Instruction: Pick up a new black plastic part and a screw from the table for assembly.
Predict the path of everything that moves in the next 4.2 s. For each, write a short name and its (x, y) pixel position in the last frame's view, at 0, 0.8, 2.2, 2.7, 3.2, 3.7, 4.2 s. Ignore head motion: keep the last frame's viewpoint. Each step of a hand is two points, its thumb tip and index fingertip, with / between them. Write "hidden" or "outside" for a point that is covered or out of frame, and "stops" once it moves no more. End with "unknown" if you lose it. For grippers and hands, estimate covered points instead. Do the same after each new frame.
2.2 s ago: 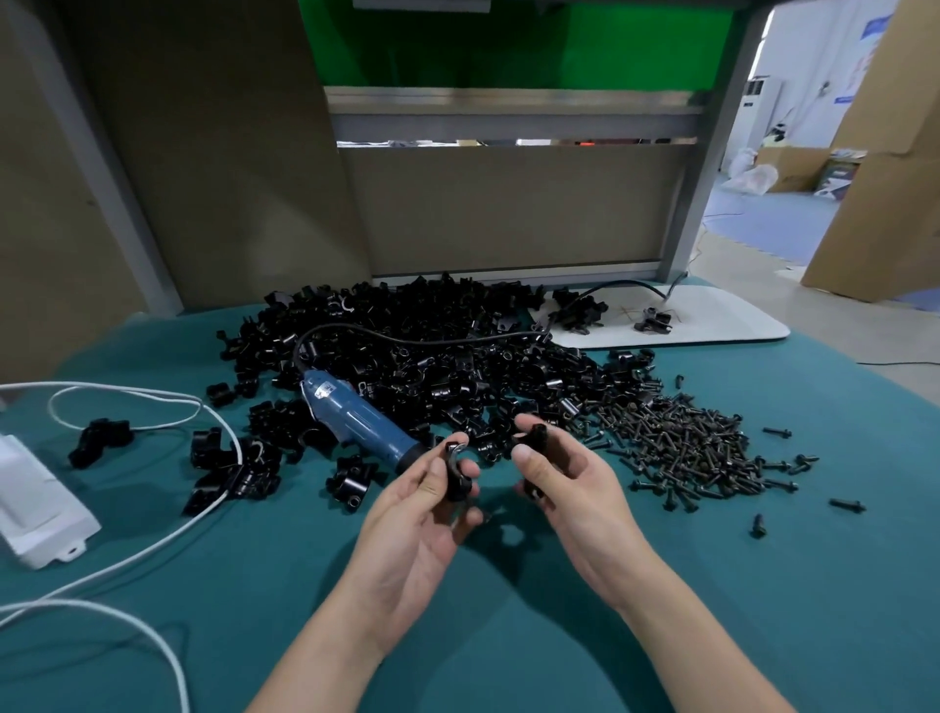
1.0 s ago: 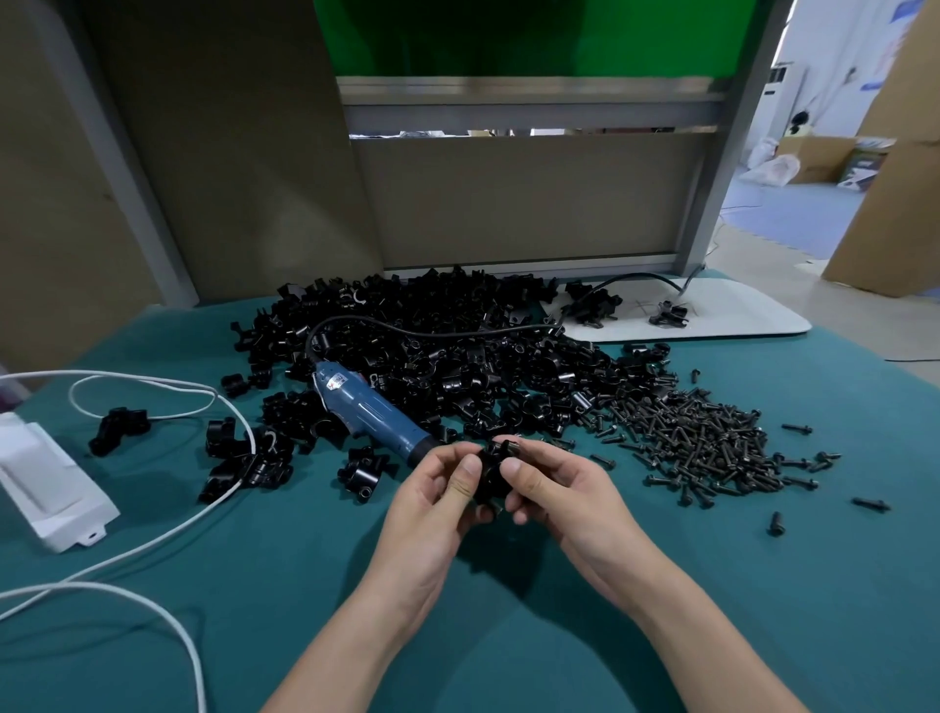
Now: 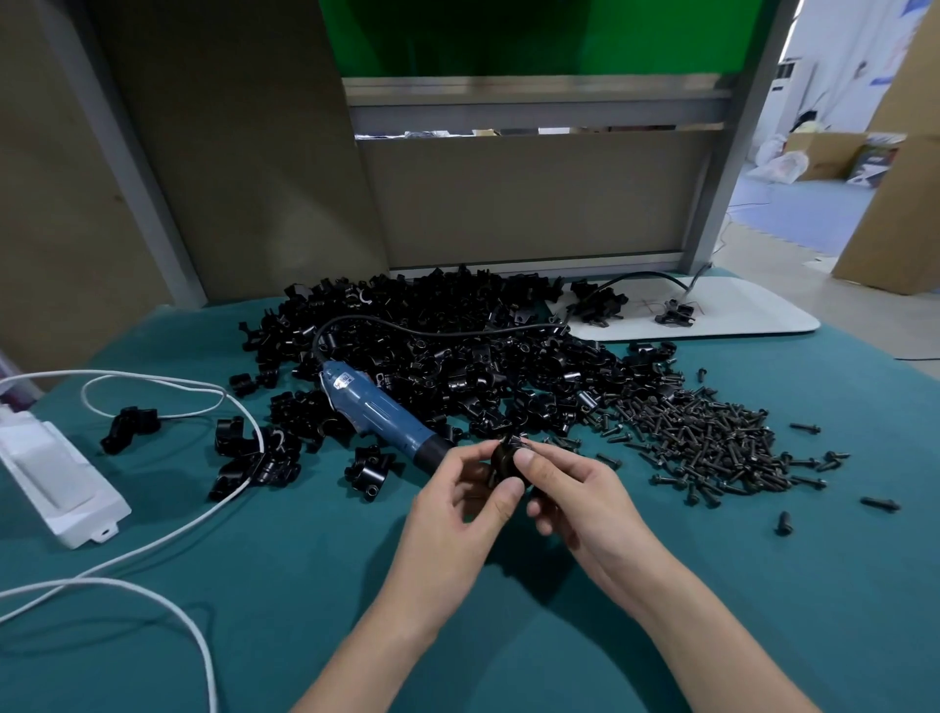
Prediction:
black plastic clamp half: (502, 463) (516, 459) (565, 458) (524, 483) stops
black plastic clamp half: (513, 459) (526, 455) (580, 451) (537, 482) stops
dark metal screw: hidden hidden (498, 453) (489, 471) hidden hidden hidden
left hand: (521, 479)/(508, 444) (519, 479)/(510, 435) (488, 455)/(497, 439) (480, 470)/(486, 460) (488, 460)/(486, 454) (489, 466)/(488, 460) (485, 477)/(492, 470)
right hand: (520, 456)/(499, 439) (531, 438)/(505, 426) (552, 441)/(542, 432) (498, 483)/(490, 458) (497, 489)/(487, 464) stops

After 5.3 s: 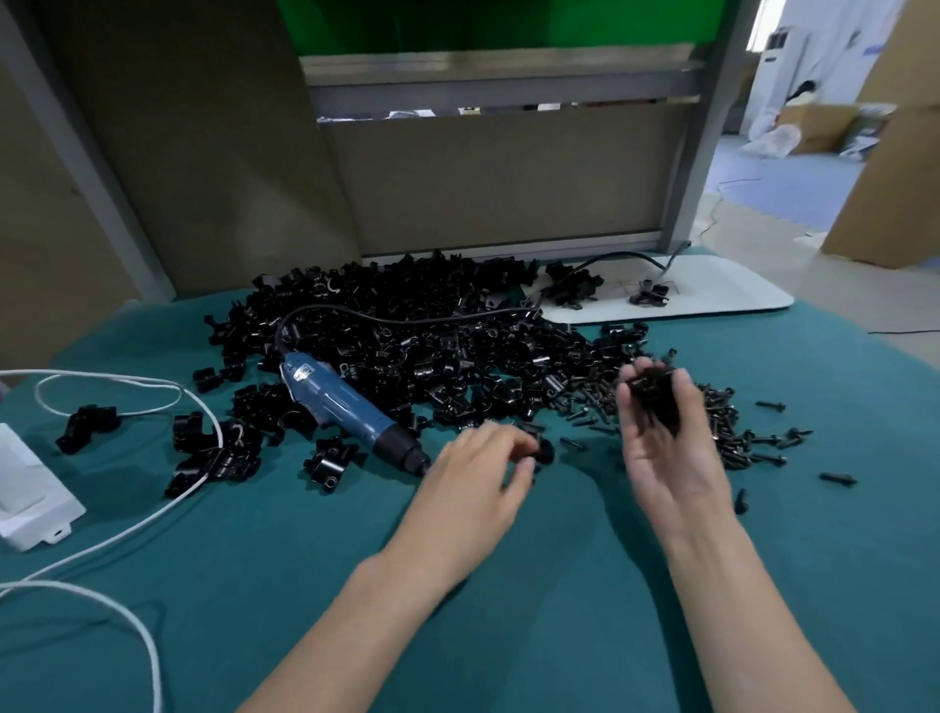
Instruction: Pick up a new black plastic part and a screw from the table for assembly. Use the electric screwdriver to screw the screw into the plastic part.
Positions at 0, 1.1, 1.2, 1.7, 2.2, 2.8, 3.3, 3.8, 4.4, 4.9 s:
blue electric screwdriver: (352, 413) (352, 413) (352, 413) (352, 413) (352, 413) (352, 413) (352, 413) (360, 416) (372, 347) (360, 368)
black plastic clamp half: (652, 397) (514, 441) (516, 436) (516, 442) (514, 443) (511, 445) (510, 448) (517, 439) (528, 428) (517, 435)
black plastic clamp half: (662, 395) (522, 436) (525, 433) (524, 439) (522, 440) (520, 442) (518, 445) (526, 434) (537, 425) (526, 431)
left hand: (536, 455)/(541, 444) (490, 435)/(495, 428) (492, 434)/(496, 437) (498, 449)/(504, 435) (501, 442)/(496, 433) (494, 440)/(495, 452) (495, 446)/(493, 456) (357, 388)/(300, 422) (375, 306)/(377, 319) (382, 335)/(376, 352)
right hand: (678, 370)/(648, 363) (517, 414)/(493, 412) (522, 411)/(500, 407) (522, 418)/(497, 413) (516, 419)/(495, 413) (515, 424)/(493, 414) (512, 427)/(491, 418) (525, 416)/(504, 410) (534, 402)/(512, 404) (519, 412)/(500, 409)

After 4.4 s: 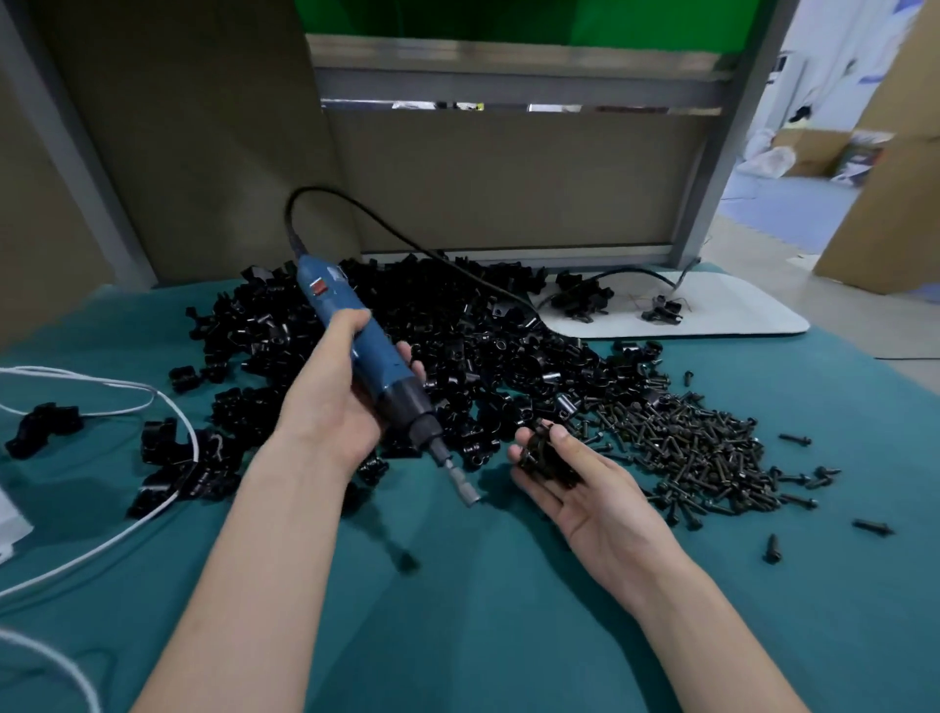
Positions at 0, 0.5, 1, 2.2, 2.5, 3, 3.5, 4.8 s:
blue electric screwdriver: (373, 357) (358, 380) (356, 380) (361, 306) (356, 331) (299, 383) (320, 387) (330, 393)
black plastic clamp half: (543, 457) (532, 465) (534, 463) (553, 450) (548, 449) (559, 453) (528, 467) (528, 471)
black plastic clamp half: (554, 454) (542, 462) (545, 460) (562, 447) (557, 446) (572, 446) (541, 465) (541, 469)
left hand: (380, 313)/(380, 327) (385, 344)/(377, 363) (380, 351)/(374, 368) (404, 275)/(384, 281) (397, 311)/(379, 315) (316, 351)/(309, 361) (335, 353)/(331, 365) (343, 362)/(341, 373)
right hand: (553, 430)/(525, 428) (536, 441)/(513, 434) (540, 442)/(519, 433) (561, 427)/(527, 422) (556, 435)/(534, 419) (539, 438)/(533, 413) (499, 466)/(497, 440) (497, 472)/(498, 442)

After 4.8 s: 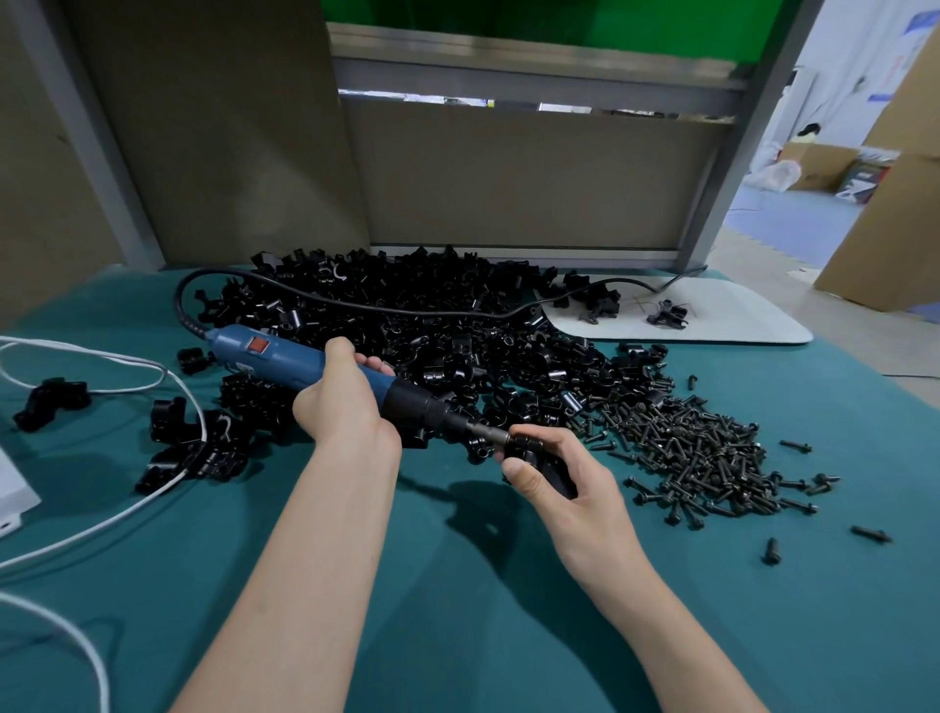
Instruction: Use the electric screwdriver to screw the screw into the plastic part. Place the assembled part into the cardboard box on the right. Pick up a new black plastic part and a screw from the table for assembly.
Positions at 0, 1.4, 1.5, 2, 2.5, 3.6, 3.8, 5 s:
blue electric screwdriver: (341, 379) (356, 397) (345, 396) (370, 425) stops
black plastic clamp half: (536, 463) (536, 471) (547, 469) (591, 534) outside hidden hidden hidden
black plastic clamp half: (549, 462) (550, 468) (558, 466) (606, 532) outside hidden hidden hidden
left hand: (355, 348)/(353, 359) (340, 366)/(329, 378) (336, 367)/(320, 380) (573, 499)/(572, 481) outside (349, 454)/(287, 406) (331, 432)/(255, 390) unknown
right hand: (506, 463)/(507, 433) (533, 445)/(513, 435) (565, 433)/(532, 432) (624, 449)/(568, 460) outside (491, 452)/(510, 408) (502, 440)/(512, 401) (201, 276)/(226, 244)

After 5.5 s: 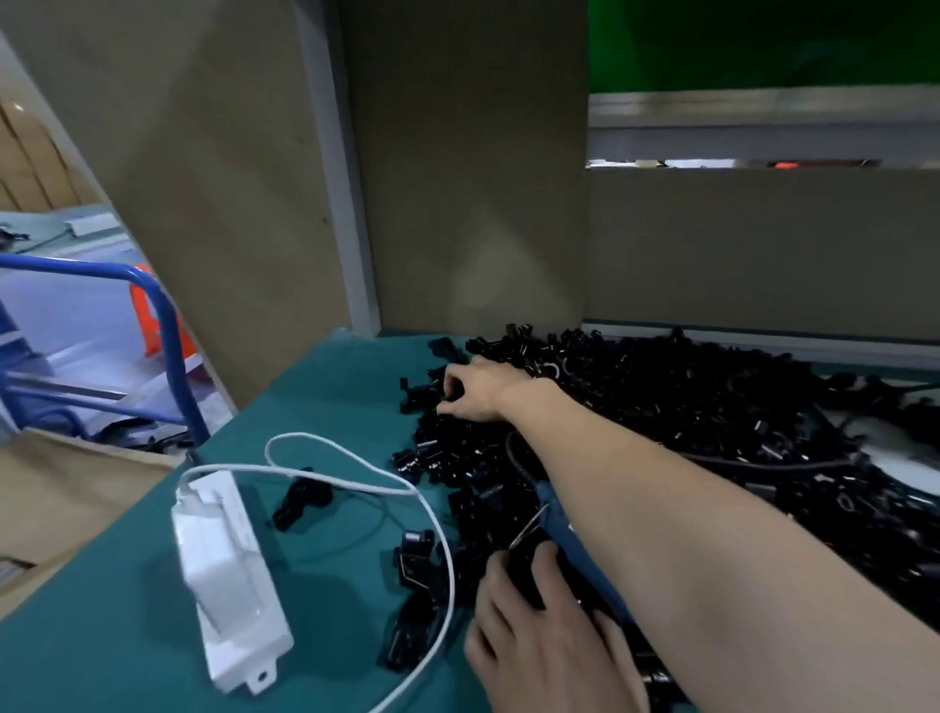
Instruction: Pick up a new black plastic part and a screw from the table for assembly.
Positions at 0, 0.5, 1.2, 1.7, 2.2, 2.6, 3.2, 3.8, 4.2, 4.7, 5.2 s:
black plastic clamp half: hidden hidden hidden hidden hidden (718, 670) outside outside outside outside outside
black plastic clamp half: hidden hidden hidden hidden (694, 435) outside outside outside outside outside outside
handful of black plastic clamps: (458, 400) (511, 397) (646, 428) (624, 428) hidden hidden hidden hidden hidden hidden hidden
right hand: (435, 407)/(451, 396) (494, 364)/(495, 377) (665, 371)/(645, 391) (622, 412)/(596, 403) (667, 442)/(669, 377) outside outside outside outside outside outside

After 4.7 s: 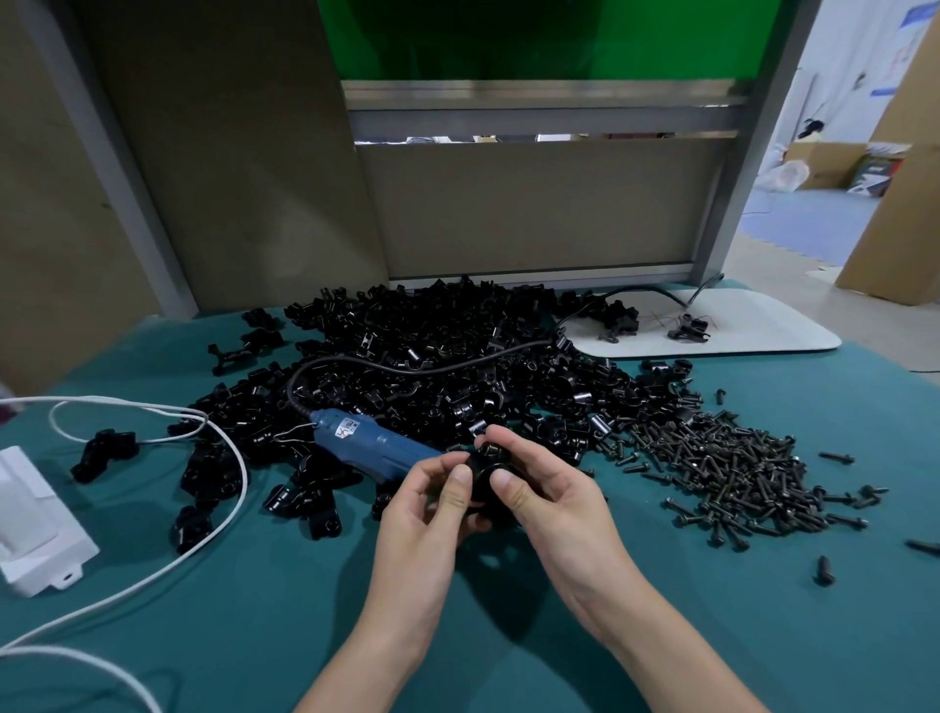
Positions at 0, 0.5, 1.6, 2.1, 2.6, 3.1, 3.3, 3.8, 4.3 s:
black plastic clamp half: (482, 478) (488, 466) (496, 471) (611, 469) (769, 462) (615, 500) (589, 518) (574, 529) (575, 529)
black plastic clamp half: (498, 469) (503, 461) (508, 465) (623, 466) (783, 461) (631, 492) (604, 511) (588, 521) (590, 522)
left hand: (463, 472)/(473, 458) (503, 480)/(495, 439) (506, 502)/(495, 447) (526, 496)/(517, 438) (612, 469)/(641, 442) (538, 483)/(547, 466) (524, 490)/(527, 475) (542, 491)/(549, 519) (538, 487)/(551, 524)
right hand: (490, 469)/(486, 421) (499, 473)/(491, 427) (502, 455)/(481, 435) (639, 447)/(604, 434) (814, 441)/(759, 434) (614, 478)/(591, 464) (579, 500)/(562, 480) (560, 525)/(544, 500) (563, 523)/(546, 498)

